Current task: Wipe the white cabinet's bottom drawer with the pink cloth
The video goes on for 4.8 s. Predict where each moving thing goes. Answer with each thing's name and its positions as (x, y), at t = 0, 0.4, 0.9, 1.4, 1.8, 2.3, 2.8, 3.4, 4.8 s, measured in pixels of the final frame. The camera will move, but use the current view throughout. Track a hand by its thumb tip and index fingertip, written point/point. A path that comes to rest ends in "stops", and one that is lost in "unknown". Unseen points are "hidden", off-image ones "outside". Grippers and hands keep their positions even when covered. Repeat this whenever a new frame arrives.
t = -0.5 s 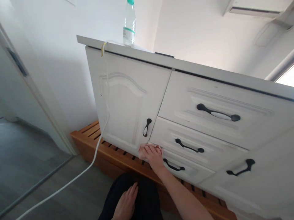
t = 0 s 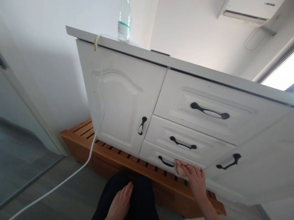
pink cloth: (181, 168) (170, 164) (141, 159) (144, 161) (173, 174) (179, 178) (190, 189) (188, 205) (189, 203)
right hand: (190, 174)/(182, 166) (179, 171)/(172, 162) (141, 161)/(138, 159) (146, 164)/(141, 160) (176, 175)/(169, 172) (182, 180)/(176, 176) (194, 196)/(191, 187) (187, 219)/(188, 204) outside/(191, 213)

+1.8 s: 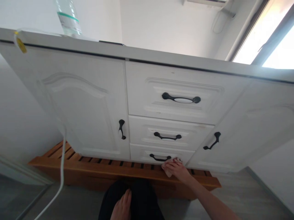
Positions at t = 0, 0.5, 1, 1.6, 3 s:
pink cloth: (169, 167) (175, 170) (186, 178) (183, 196) (183, 194)
right hand: (172, 168)/(164, 167) (178, 171)/(172, 169) (191, 183)/(187, 175) (184, 210)/(185, 193) (186, 212)/(187, 203)

